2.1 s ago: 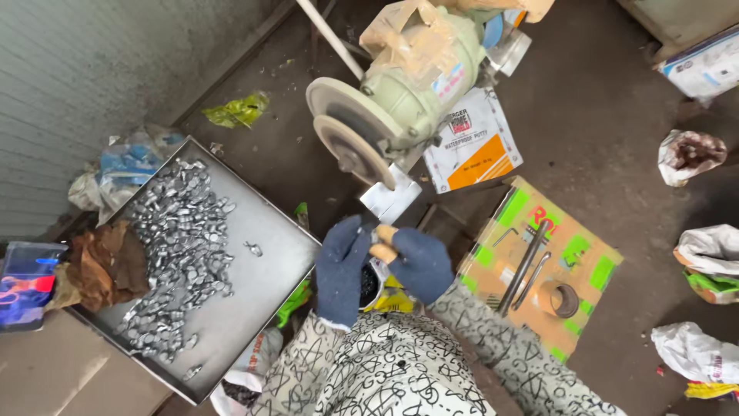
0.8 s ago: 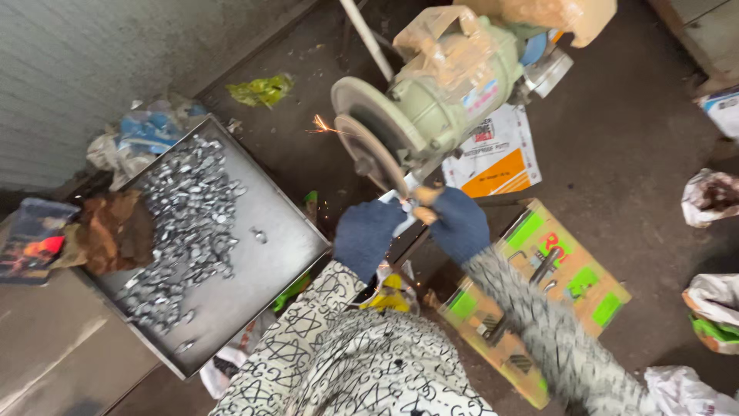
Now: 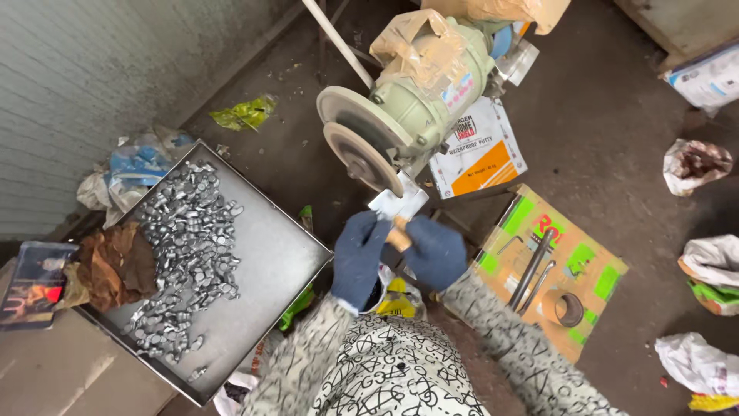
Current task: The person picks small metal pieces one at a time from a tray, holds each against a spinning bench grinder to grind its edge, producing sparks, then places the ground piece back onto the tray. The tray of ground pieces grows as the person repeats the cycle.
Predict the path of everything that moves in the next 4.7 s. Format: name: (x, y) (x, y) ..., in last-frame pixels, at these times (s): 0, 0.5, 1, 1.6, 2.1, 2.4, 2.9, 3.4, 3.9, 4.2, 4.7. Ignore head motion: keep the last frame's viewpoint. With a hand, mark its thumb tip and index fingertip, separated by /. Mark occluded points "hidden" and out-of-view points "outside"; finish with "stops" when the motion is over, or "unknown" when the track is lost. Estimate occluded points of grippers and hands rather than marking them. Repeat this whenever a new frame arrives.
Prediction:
small metal piece: (389, 226) (398, 198) (393, 198) hidden hidden hidden hidden hidden hidden hidden hidden
small metal piece: hidden hidden hidden hidden (391, 208) (384, 221) (390, 234) (400, 199) (400, 198) (399, 196) hidden
left hand: (382, 224)/(378, 214) (391, 203)/(380, 197) (391, 212)/(388, 200) (247, 255)/(253, 237) (381, 211)/(376, 192) (380, 223)/(371, 212) (384, 239)/(378, 221) (386, 206)/(382, 192) (387, 206)/(391, 195) (407, 209)/(409, 199) (254, 198)/(237, 180)
right hand: (386, 235)/(396, 223) (404, 209)/(411, 196) (403, 211)/(402, 197) (355, 280)/(344, 279) (397, 222)/(398, 210) (391, 229)/(390, 220) (399, 247)/(392, 234) (404, 211)/(412, 192) (405, 210)/(410, 194) (410, 202)/(403, 184) (396, 269)/(385, 272)

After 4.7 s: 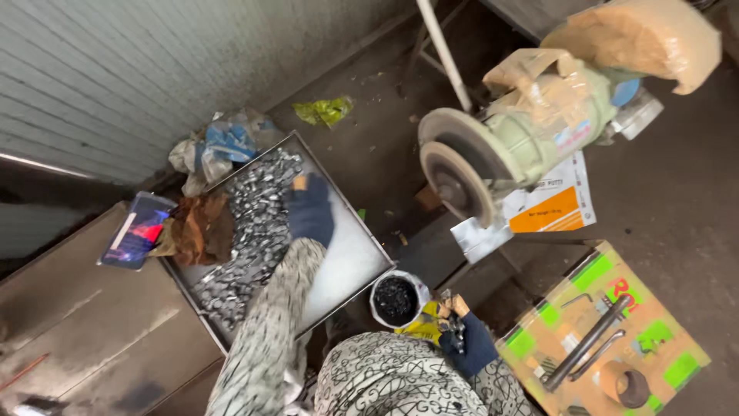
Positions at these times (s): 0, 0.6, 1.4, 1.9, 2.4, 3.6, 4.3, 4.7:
small metal piece: hidden (334, 228) (334, 228) (334, 228) hidden (487, 236) hidden hidden
left hand: (337, 203)/(327, 183) (403, 283)/(405, 256) (466, 240)/(466, 229) (478, 248)/(469, 231) (359, 225)/(347, 214) (485, 264)/(477, 241) (380, 280)/(382, 270) (476, 243)/(472, 233)
right hand: (455, 304)/(444, 304) (412, 305)/(419, 269) (486, 248)/(493, 236) (489, 243)/(490, 230) (449, 298)/(440, 292) (511, 242)/(509, 239) (419, 308)/(423, 292) (486, 253)/(498, 238)

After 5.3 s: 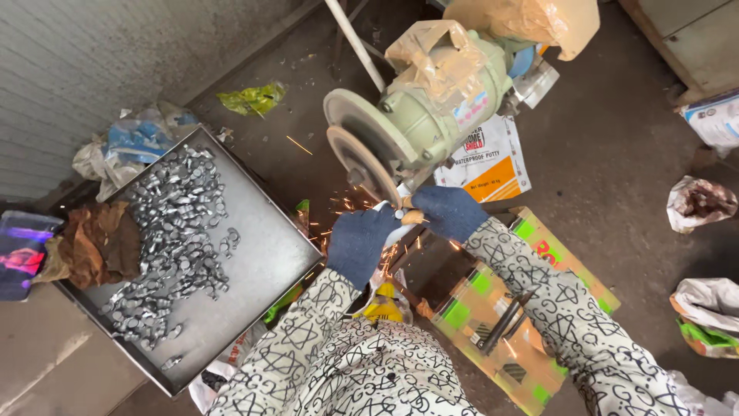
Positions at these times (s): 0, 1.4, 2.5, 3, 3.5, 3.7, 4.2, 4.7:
small metal piece: hidden hidden hidden (390, 224) (397, 214) (396, 214) (388, 320) (391, 319)
left hand: (390, 226)/(389, 219) (386, 219)/(382, 209) (253, 250)/(253, 233) (378, 228)/(381, 211) (389, 223)/(385, 213) (392, 226)/(390, 216) (361, 323)/(370, 301) (363, 335)/(373, 313)
right hand: (409, 219)/(410, 207) (401, 229)/(410, 215) (347, 304)/(346, 297) (393, 239)/(402, 223) (403, 227)/(407, 211) (405, 223)/(404, 207) (390, 333)/(398, 307) (391, 306)/(383, 290)

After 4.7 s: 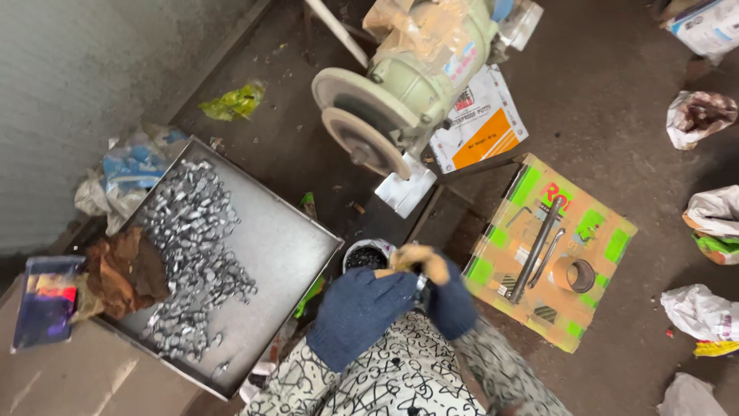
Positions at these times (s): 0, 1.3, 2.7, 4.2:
dark metal rod: (537, 250) (534, 270) (478, 267) (442, 247)
left hand: (396, 302)/(402, 279) (402, 204)/(402, 214) (387, 202)/(392, 205) (390, 197)/(400, 220)
right hand: (417, 269)/(406, 257) (498, 263)/(506, 262) (457, 258)/(452, 267) (413, 236)/(417, 247)

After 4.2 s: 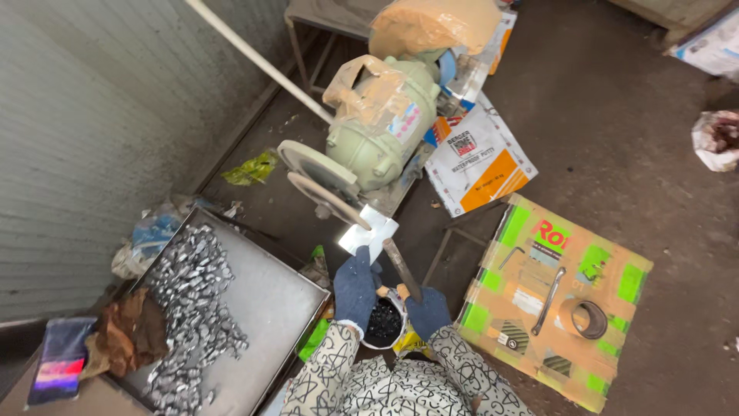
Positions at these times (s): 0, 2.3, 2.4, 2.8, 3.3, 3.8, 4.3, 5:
dark metal rod: (418, 296) hidden hidden hidden (520, 306) stops
pile of small metal pieces: (191, 310) (191, 319) (200, 318) (194, 312) (211, 310) (219, 311) stops
left hand: (364, 249)/(378, 270) (191, 306)/(151, 318) (169, 349)/(116, 378) (198, 303)/(150, 337) (284, 296)/(288, 285) (346, 318)/(331, 281) (363, 243)/(364, 233) (374, 242)/(362, 233)

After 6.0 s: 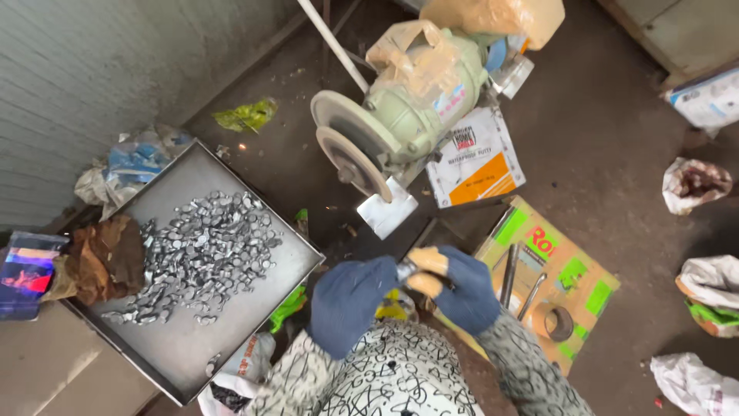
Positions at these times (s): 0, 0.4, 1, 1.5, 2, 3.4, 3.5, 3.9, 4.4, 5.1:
small metal piece: (404, 272) (424, 335) (390, 209) (388, 207) (363, 283) hidden hidden hidden hidden hidden
small metal piece: hidden hidden hidden hidden hidden (391, 205) (391, 206) (388, 208) (393, 233) (404, 310)
left hand: (384, 289)/(390, 268) (396, 345)/(410, 328) (382, 220)/(374, 213) (382, 220)/(379, 208) (366, 279)/(349, 255) (379, 216)/(380, 209) (380, 218)/(378, 211) (383, 217)/(378, 210) (384, 249)/(383, 239) (379, 324)/(389, 302)
right hand: (411, 277)/(414, 257) (427, 333)/(438, 310) (391, 222)/(399, 207) (397, 214)/(395, 198) (405, 265)/(389, 279) (395, 220)/(401, 206) (394, 219)/(400, 205) (396, 220)/(395, 203) (399, 243)/(403, 222) (406, 322)/(413, 296)

